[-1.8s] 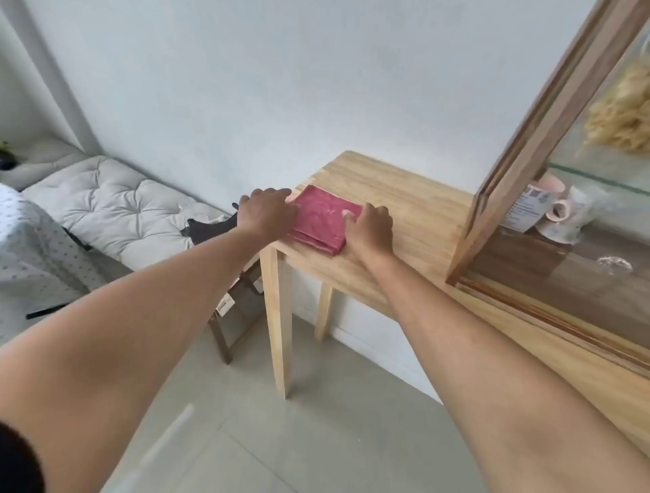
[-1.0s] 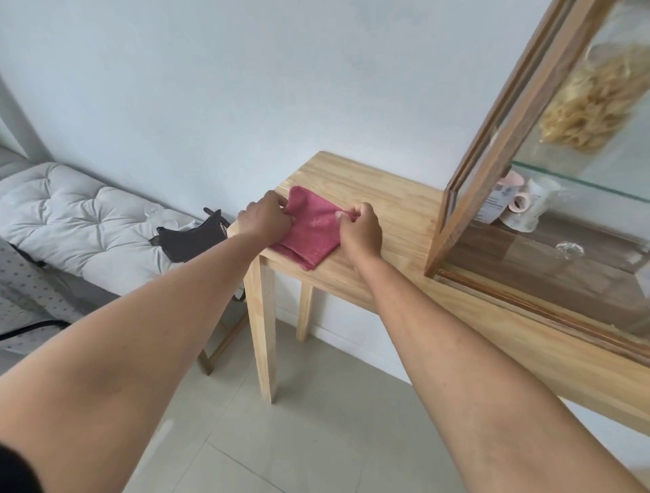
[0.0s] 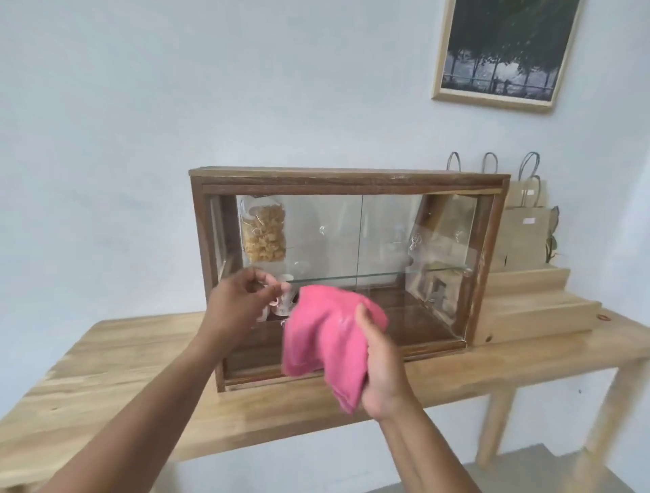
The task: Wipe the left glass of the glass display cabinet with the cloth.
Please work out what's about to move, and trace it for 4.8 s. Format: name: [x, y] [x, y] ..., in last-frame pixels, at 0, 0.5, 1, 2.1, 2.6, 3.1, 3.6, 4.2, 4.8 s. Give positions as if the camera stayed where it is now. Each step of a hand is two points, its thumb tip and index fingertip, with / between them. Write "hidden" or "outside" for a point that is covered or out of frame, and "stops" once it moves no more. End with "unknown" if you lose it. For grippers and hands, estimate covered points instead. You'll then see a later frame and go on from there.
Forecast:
pink cloth: [332, 337] [402, 227] [348, 225] [262, 354] [303, 363] [311, 231] [284, 300] [277, 299] [256, 365]
left hand: [289, 283]/[276, 287] [203, 205]/[196, 182] [191, 210]/[201, 204] [200, 267]/[212, 252] [200, 266]/[209, 253] [201, 267]/[216, 257] [201, 266]/[221, 261] [202, 266]/[213, 254] [201, 266]/[211, 255]
right hand: [357, 301]/[331, 310] [373, 237]/[390, 211] [309, 230]/[335, 202] [256, 377]/[232, 362] [300, 377]/[277, 371] [304, 248]/[307, 219] [297, 305]/[270, 290] [289, 304]/[264, 291] [265, 379]/[243, 367]

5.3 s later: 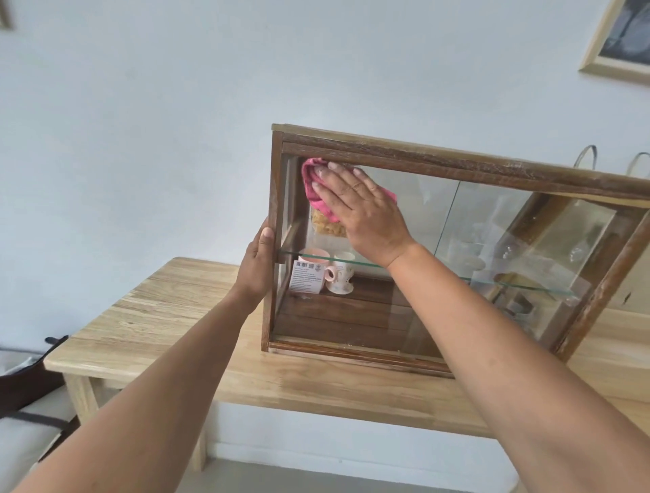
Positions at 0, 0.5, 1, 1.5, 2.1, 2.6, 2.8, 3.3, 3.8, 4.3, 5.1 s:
pink cloth: [330, 189] [365, 298] [365, 262] [372, 346] [318, 343] [295, 353] [275, 342] [283, 350] [411, 233] [328, 249] [293, 266]
left hand: [267, 226]/[278, 217] [265, 227]/[276, 220] [269, 226]/[281, 220] [265, 228]/[279, 226] [267, 230]/[282, 224] [268, 230]/[276, 218] [270, 230]/[281, 220] [269, 230]/[278, 219] [266, 230]/[278, 218] [268, 229]/[284, 226] [268, 230]/[287, 228]
right hand: [347, 202]/[322, 179] [376, 317]/[361, 289] [378, 282]/[363, 253] [388, 355]/[369, 341] [323, 367]/[317, 341] [288, 352]/[277, 336] [289, 351]/[277, 333] [301, 349]/[288, 343] [436, 211]/[428, 198] [335, 239]/[335, 231] [301, 274]/[291, 265]

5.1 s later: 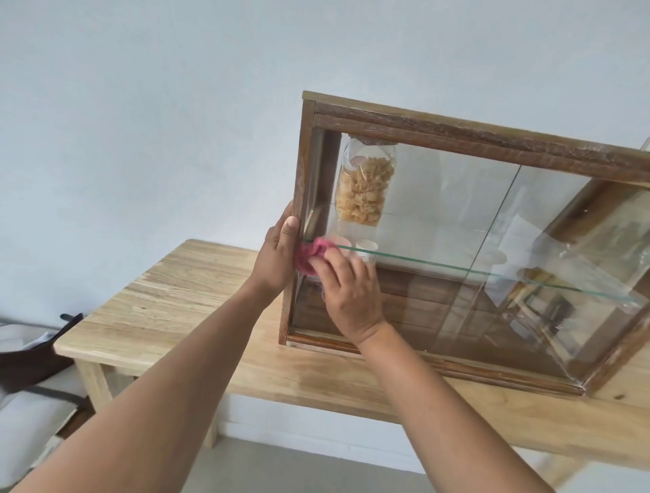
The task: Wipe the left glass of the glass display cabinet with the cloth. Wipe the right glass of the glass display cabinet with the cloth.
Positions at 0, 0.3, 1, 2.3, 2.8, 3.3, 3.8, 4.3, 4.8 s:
pink cloth: [317, 256] [304, 330] [472, 253] outside [483, 344] [501, 286] [502, 279] [488, 369] outside
left hand: [291, 215]/[310, 213] [290, 217]/[305, 214] [326, 251]/[301, 211] [496, 229]/[512, 185] [488, 231]/[512, 189] [469, 229]/[510, 189] [497, 231]/[504, 191] [499, 239]/[510, 191] [519, 238]/[514, 188]
right hand: [326, 266]/[315, 255] [316, 331]/[304, 329] [487, 269]/[475, 247] outside [493, 352]/[475, 342] [503, 294]/[502, 271] [502, 287]/[508, 260] [500, 377]/[483, 368] outside

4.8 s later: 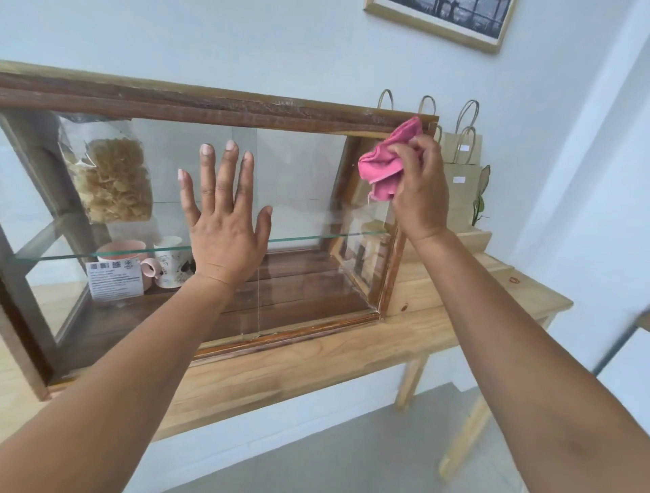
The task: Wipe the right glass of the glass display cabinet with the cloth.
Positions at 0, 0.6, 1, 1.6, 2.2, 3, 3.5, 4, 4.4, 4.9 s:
pink cloth: [388, 161] [370, 280] [296, 259] [274, 281] [370, 188] [294, 268] [346, 190] [361, 213] [263, 172] [255, 310]
left hand: [265, 199]/[241, 150] [265, 201]/[243, 150] [266, 200]/[244, 150] [266, 200]/[244, 151] [265, 201]/[244, 150] [266, 201]/[245, 151] [265, 203]/[245, 153] [190, 177]/[175, 122] [198, 180]/[182, 124] [230, 198]/[194, 143]
right hand: [396, 176]/[396, 148] [377, 280]/[376, 264] [289, 267]/[288, 260] [260, 298]/[260, 284] [380, 194]/[382, 164] [280, 285]/[284, 271] [353, 194]/[357, 165] [363, 213]/[364, 189] [283, 179]/[265, 145] [261, 317]/[249, 295]

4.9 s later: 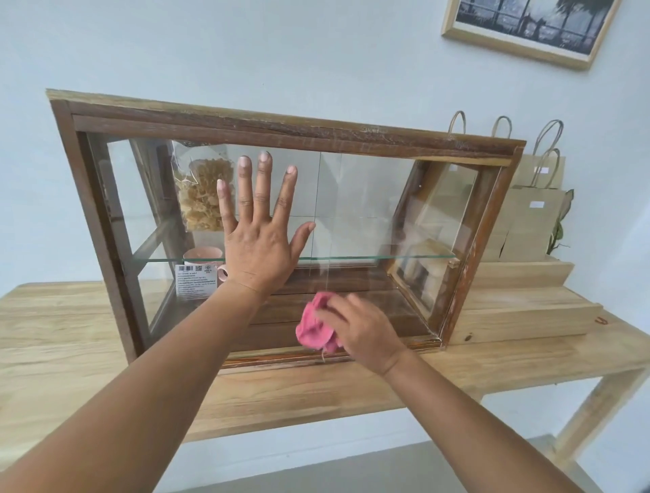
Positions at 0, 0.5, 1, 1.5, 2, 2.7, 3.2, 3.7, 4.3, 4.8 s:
pink cloth: [319, 324] [312, 353] [424, 342] [350, 183] [476, 183] [437, 310] [399, 319] [337, 287] [324, 284] [432, 263]
left hand: [309, 217]/[284, 166] [314, 219]/[285, 167] [316, 217]/[286, 164] [315, 220]/[287, 166] [319, 205]/[287, 160] [318, 208]/[290, 161] stops
right hand: [324, 331]/[315, 309] [328, 354]/[312, 346] [430, 357]/[422, 331] [369, 177]/[354, 178] [488, 178]/[486, 168] [447, 312]/[443, 303] [412, 331]/[406, 311] [336, 293]/[338, 281] [328, 287]/[321, 276] [434, 272]/[441, 251]

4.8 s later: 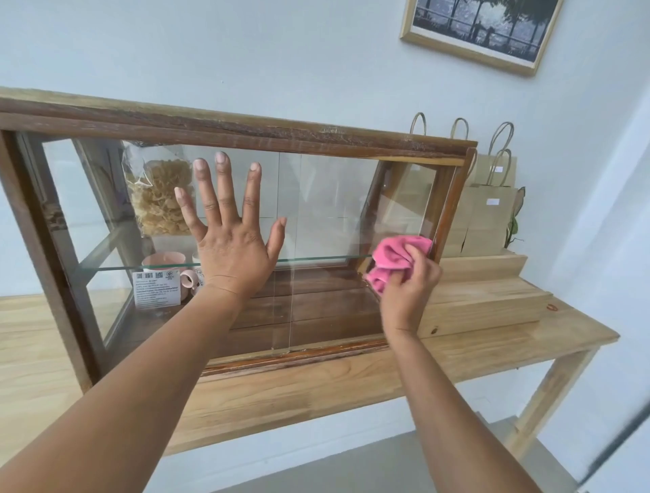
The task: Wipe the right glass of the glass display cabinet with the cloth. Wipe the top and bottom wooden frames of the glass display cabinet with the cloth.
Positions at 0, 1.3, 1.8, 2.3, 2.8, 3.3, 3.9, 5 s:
pink cloth: [397, 260] [337, 193] [251, 333] [248, 190] [251, 349] [312, 229] [261, 348] [118, 198]
left hand: [279, 212]/[249, 163] [154, 222]/[128, 165] [136, 254]/[100, 200] [136, 256]/[101, 200] [134, 262]/[103, 200] [125, 264]/[93, 203] [92, 262]/[69, 212] [47, 258]/[49, 224]
right hand: [399, 269]/[404, 248] [348, 205]/[350, 171] [269, 348]/[255, 312] [262, 228]/[268, 178] [254, 387]/[261, 348] [326, 234]/[321, 215] [275, 363]/[260, 342] [131, 204]/[115, 176]

